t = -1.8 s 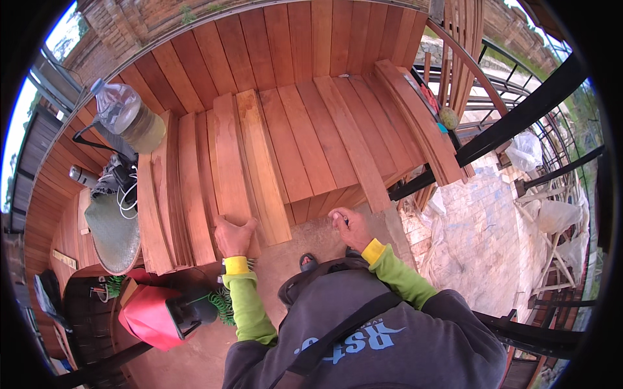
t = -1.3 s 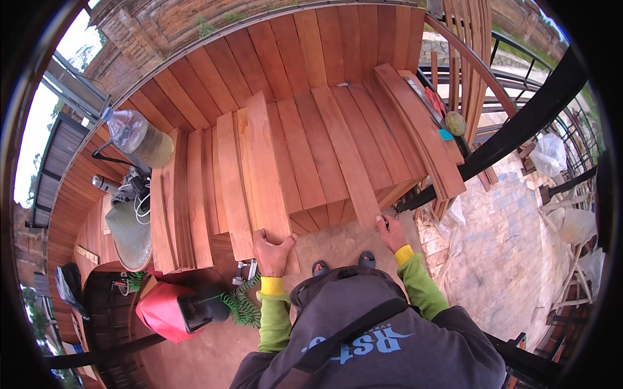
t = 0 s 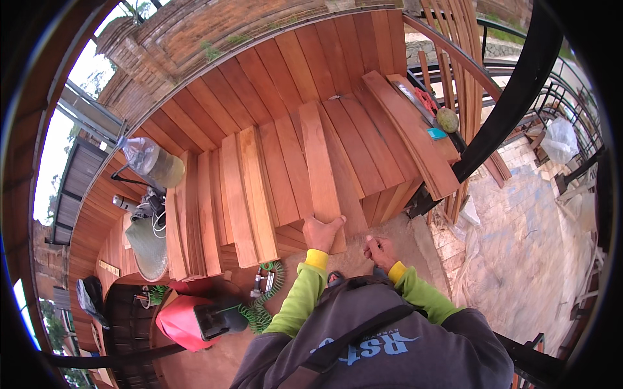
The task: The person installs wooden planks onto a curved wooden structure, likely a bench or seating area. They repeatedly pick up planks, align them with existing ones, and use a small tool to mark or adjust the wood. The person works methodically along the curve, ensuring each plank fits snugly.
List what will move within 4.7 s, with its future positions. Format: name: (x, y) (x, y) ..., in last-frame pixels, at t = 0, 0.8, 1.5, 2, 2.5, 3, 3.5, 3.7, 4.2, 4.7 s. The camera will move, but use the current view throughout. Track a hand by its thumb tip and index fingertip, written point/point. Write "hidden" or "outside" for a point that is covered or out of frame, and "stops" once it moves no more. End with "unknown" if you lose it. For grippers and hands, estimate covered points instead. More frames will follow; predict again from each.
reddish wooden plank: (319, 172) (324, 164) (328, 165) (329, 168) (323, 168) (324, 167) (308, 170) (306, 173) (333, 169) (331, 166)
reddish wooden plank: (342, 168) (342, 168) (342, 168) (342, 168) (342, 168) (342, 168) (335, 167) (344, 169) (374, 170) (365, 174)
small black marker: (370, 251) (360, 238) (380, 247) (389, 242) (385, 232) (377, 223) (364, 213) (380, 219) (408, 235) (409, 233)
left hand: (343, 217)/(315, 215) (339, 202)/(324, 204) (322, 192)/(320, 196) (322, 192)/(322, 195) (308, 190)/(316, 194) (313, 192)/(318, 198) (304, 206)/(307, 209) (305, 209)/(306, 214) (333, 201)/(331, 207) (333, 201)/(325, 205)
right hand: (367, 237)/(364, 248) (350, 237)/(350, 243) (369, 243)/(363, 247) (379, 238)/(373, 242) (374, 229)/(369, 234) (367, 218)/(368, 223) (356, 206)/(359, 215) (371, 212)/(373, 221) (400, 225)/(401, 236) (400, 227)/(401, 241)

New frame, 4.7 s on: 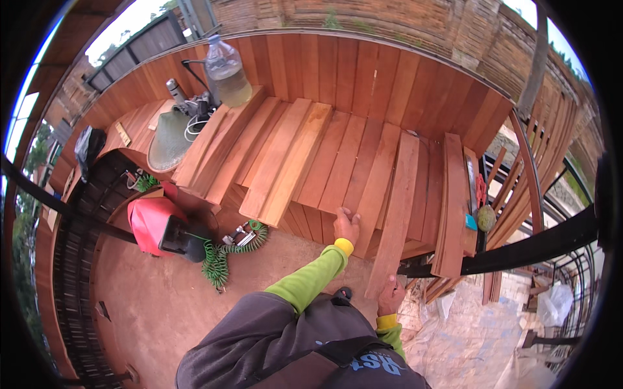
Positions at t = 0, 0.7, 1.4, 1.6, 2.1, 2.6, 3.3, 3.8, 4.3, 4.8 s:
reddish wooden plank: (379, 187) (354, 214) stops
reddish wooden plank: (400, 214) (283, 216) (205, 374) (206, 376) (213, 378) (217, 383) (219, 374) stops
small black marker: (395, 286) (348, 289) (249, 363) (246, 368) (135, 314) (161, 376) (221, 355) (206, 347) (193, 356) (209, 374)
left hand: (357, 215)/(348, 213) (269, 250)/(290, 250) (207, 358)/(215, 357) (207, 362)/(215, 360) (209, 368)/(216, 366) (212, 373)/(219, 370) (212, 365)/(221, 362) stops
right hand: (392, 276)/(384, 287) (334, 284)/(342, 288) (247, 366)/(247, 362) (242, 372)/(241, 367) (129, 314)/(118, 306) (160, 377)/(150, 373) (219, 358)/(215, 352) (201, 347)/(191, 338) (190, 358)/(177, 348) (207, 377)/(200, 371)

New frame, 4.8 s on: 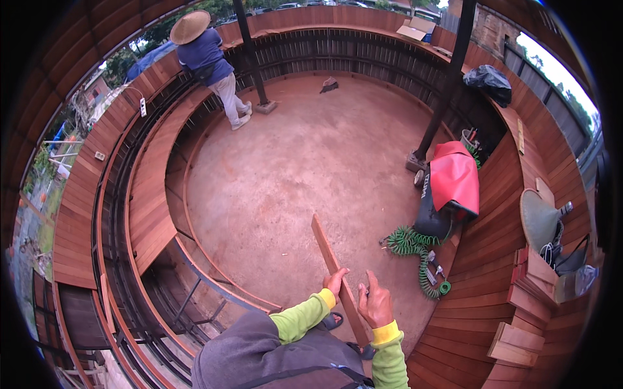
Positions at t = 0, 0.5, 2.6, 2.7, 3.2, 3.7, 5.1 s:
reddish wooden plank: (337, 277) (341, 277) (337, 275) (338, 275) (343, 275) (349, 274) (395, 264)
small black marker: (367, 291) (381, 323) (393, 322) (394, 322) (395, 319) (385, 324) (394, 326)
left hand: (347, 269)/(346, 275) (350, 269)/(347, 274) (345, 267)/(342, 274) (346, 266)/(344, 273) (350, 266)/(348, 273) (359, 263)/(355, 270) (402, 266)/(397, 270)
right hand: (362, 288)/(368, 277) (379, 318)/(379, 315) (392, 317)/(391, 315) (392, 317)/(392, 315) (392, 316)/(392, 313) (379, 322)/(384, 319) (381, 327)/(384, 332)

